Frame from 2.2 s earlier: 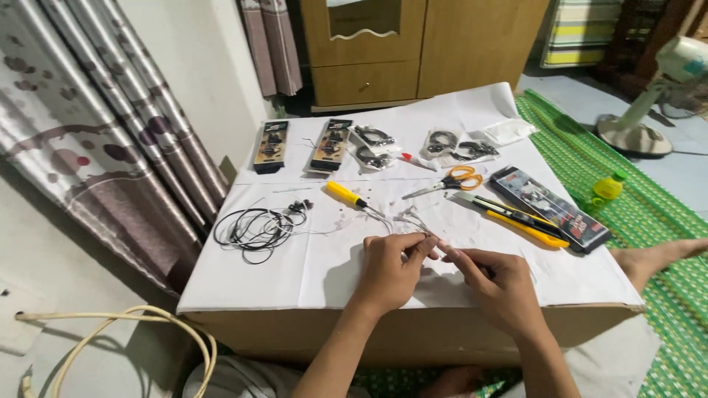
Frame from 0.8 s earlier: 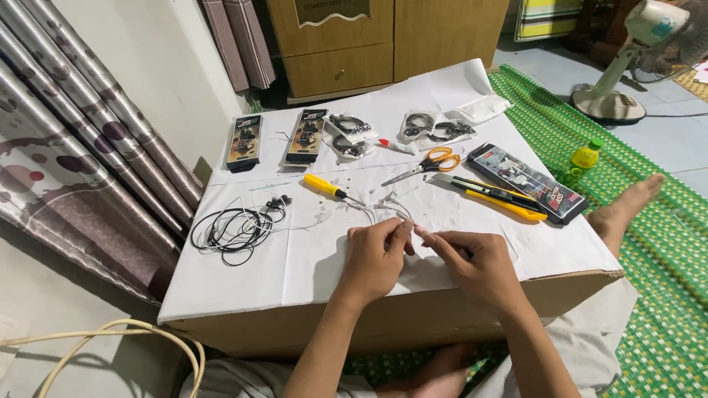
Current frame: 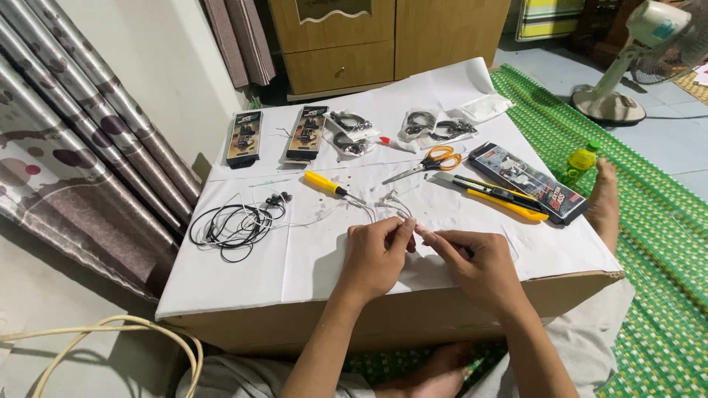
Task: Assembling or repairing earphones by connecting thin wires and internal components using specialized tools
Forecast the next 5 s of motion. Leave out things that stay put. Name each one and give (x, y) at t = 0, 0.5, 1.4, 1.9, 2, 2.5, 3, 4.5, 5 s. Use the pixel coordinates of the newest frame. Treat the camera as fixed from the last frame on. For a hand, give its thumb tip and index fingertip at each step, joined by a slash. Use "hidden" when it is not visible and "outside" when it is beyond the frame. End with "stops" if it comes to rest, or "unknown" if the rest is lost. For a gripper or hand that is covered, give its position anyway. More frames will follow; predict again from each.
small pink-handled blade tool: (421, 231) (421, 230) (421, 231) (423, 232) (421, 230) (424, 230) (421, 230) (372, 147) (372, 149)
white wired earphones: (395, 206) (396, 206) (395, 207) (395, 206) (395, 206) (396, 207) (396, 207) (382, 198) (375, 195)
left hand: (410, 219)/(412, 248) (409, 219)/(411, 249) (402, 216)/(406, 247) (408, 219)/(412, 253) (405, 217)/(409, 253) (412, 219)/(414, 241) (409, 220)/(412, 242) (353, 140)/(364, 153) (364, 149)/(365, 156)
right hand: (431, 238)/(426, 243) (431, 238)/(428, 243) (433, 239)/(428, 243) (434, 240)/(430, 242) (433, 240)/(430, 242) (432, 238)/(430, 241) (431, 239)/(426, 246) (381, 150)/(380, 167) (384, 147)/(379, 173)

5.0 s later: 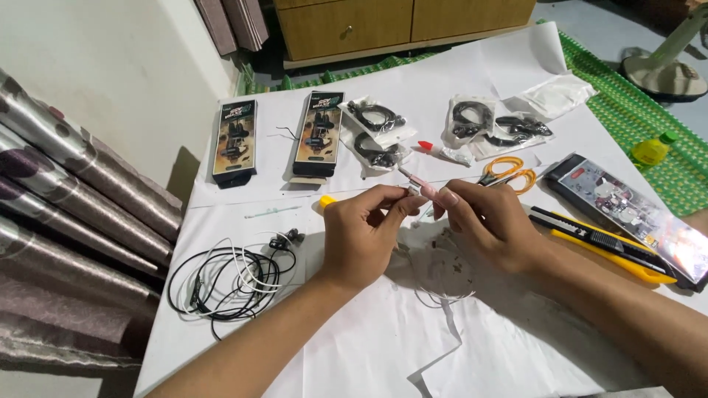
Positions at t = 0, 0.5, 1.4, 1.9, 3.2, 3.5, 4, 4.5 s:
small pink-handled blade tool: (428, 190) (436, 204) (437, 219) (431, 218) stops
white wired earphones: (436, 269) (441, 274) (444, 297) (438, 292) (427, 292) stops
left hand: (418, 195)/(417, 203) (426, 203)/(425, 207) (416, 210)/(413, 227) (419, 217)/(421, 228) (406, 205)/(397, 219) (408, 207)/(399, 219) (406, 202)/(398, 211) (408, 208)/(400, 218)
right hand: (450, 192)/(436, 225) (448, 210)/(434, 219) (451, 225)/(444, 231) (444, 224)/(438, 229) stops

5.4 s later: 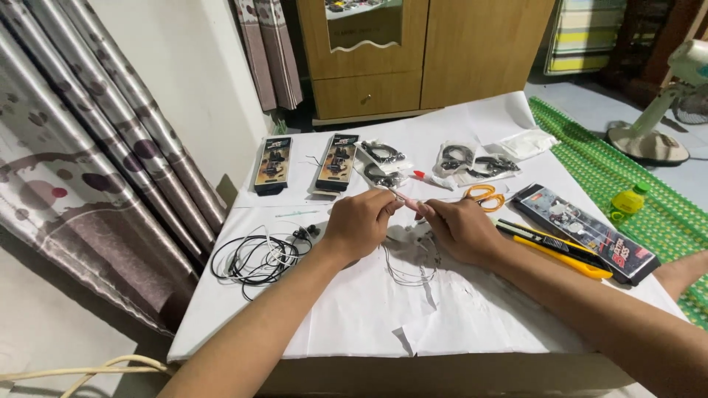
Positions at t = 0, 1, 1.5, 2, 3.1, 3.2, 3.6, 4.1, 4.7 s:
small pink-handled blade tool: (412, 203) (407, 205) (412, 204) (413, 205) (416, 198) (419, 195) (433, 183) (425, 189) (418, 206)
right hand: (421, 206)/(432, 225) (421, 206)/(432, 226) (424, 202)/(427, 226) (424, 202)/(424, 224) (428, 200)/(433, 222) (431, 197)/(431, 214) (448, 187)/(443, 206) (432, 199)/(444, 214) (429, 207)/(443, 228)

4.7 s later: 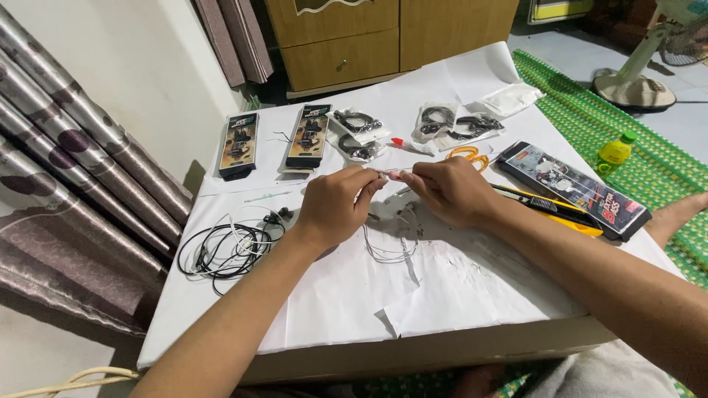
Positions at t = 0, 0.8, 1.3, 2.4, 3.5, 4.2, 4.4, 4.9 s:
left hand: (380, 182)/(380, 182) (382, 180)/(380, 185) (377, 177)/(373, 181) (378, 177)/(374, 184) (380, 167)/(368, 189) (383, 171)/(368, 194) (378, 168)/(367, 191) (376, 169)/(365, 189)

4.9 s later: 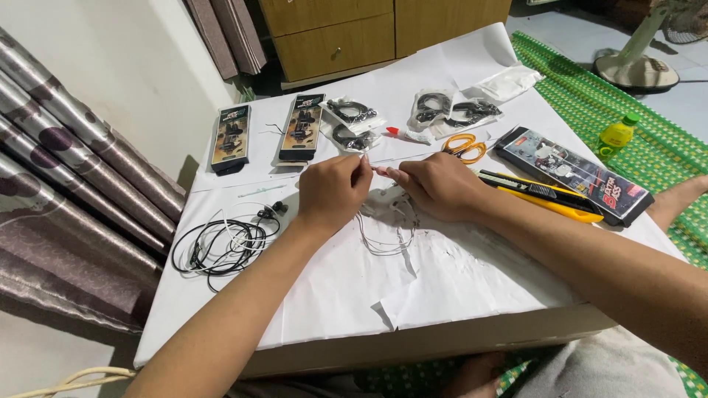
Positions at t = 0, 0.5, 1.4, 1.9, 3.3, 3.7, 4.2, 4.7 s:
left hand: (369, 159)/(359, 180) (374, 162)/(366, 179) (371, 165)/(359, 184) (365, 165)/(356, 181) (367, 164)/(359, 181) (361, 164)/(355, 178) (360, 153)/(360, 165) (360, 152)/(361, 146)
right hand: (393, 171)/(417, 191) (393, 172)/(417, 193) (389, 171)/(414, 188) (391, 172)/(416, 189) (398, 176)/(405, 189) (391, 175)/(418, 193) (393, 169)/(415, 192) (394, 168)/(394, 177)

